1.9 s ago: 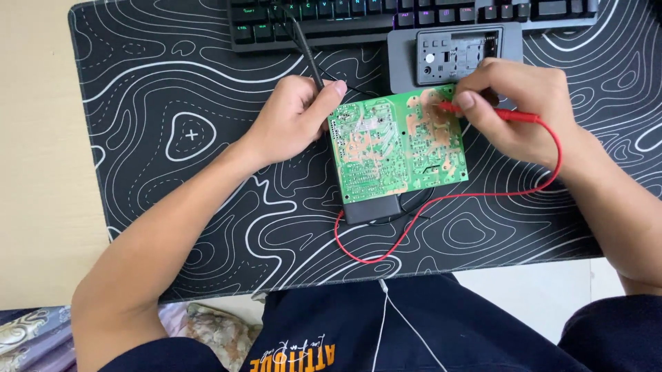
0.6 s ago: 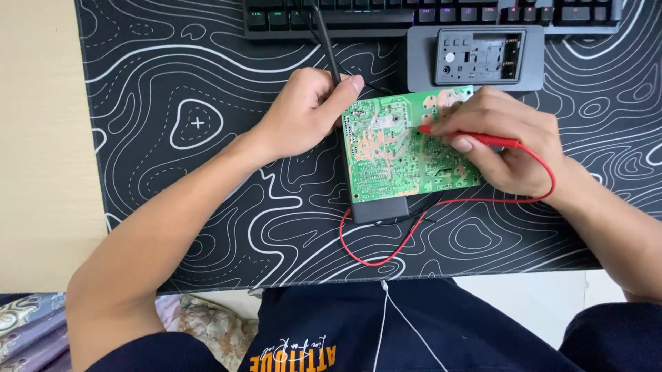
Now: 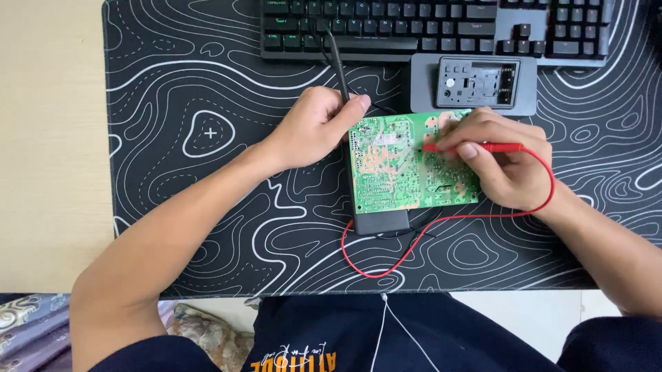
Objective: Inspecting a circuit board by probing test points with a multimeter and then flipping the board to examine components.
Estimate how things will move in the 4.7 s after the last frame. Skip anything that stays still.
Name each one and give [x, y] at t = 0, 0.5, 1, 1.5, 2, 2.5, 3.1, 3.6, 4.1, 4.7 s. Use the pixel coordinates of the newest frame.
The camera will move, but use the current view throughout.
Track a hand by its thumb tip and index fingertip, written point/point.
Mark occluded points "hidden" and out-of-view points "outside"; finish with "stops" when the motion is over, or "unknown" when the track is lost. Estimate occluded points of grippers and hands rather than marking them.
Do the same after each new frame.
right hand: [460, 142]/[441, 147] [459, 146]/[440, 155] [458, 141]/[441, 145] [461, 143]/[442, 147] [460, 138]/[442, 137] [460, 141]/[442, 146] [461, 137]/[444, 138] [462, 136]/[442, 135] [458, 143]/[441, 148] [455, 154]/[437, 158]

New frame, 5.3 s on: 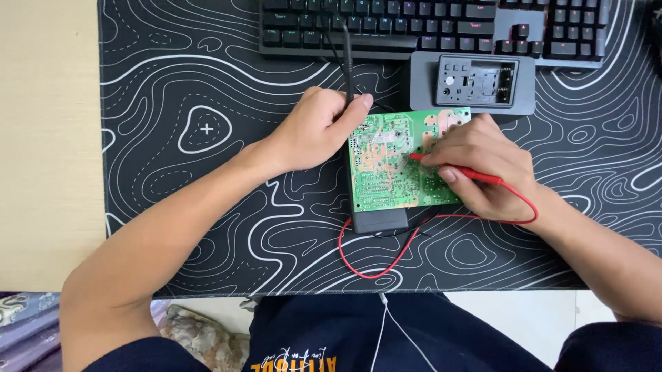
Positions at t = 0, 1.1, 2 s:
red multimeter probe: [457, 169] [490, 176] [589, 47]
black multimeter probe: [349, 75] [355, 69] [376, 75]
right hand: [442, 169]/[426, 161] [472, 169]/[458, 179] [587, 28]/[574, 41]

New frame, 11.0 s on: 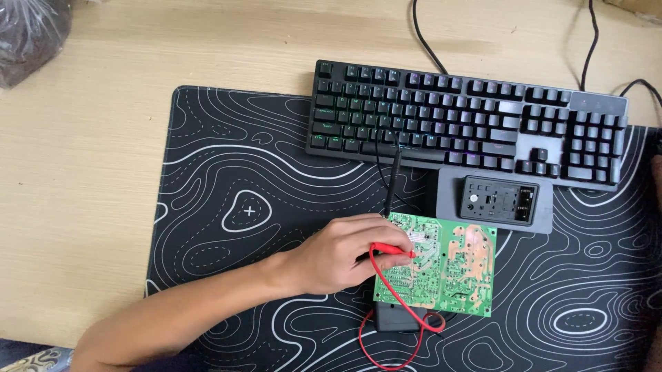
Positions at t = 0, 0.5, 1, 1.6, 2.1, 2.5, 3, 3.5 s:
red multimeter probe: [393, 250] [390, 240] [394, 250] [393, 250] [394, 252] [390, 251] [393, 251] [402, 270]
left hand: [408, 260]/[412, 252] [402, 249]/[409, 245] [406, 263]/[413, 254] [406, 266]/[411, 259] [406, 265]/[411, 257] [403, 265]/[410, 257] [405, 264]/[414, 253] [417, 281]/[424, 271]

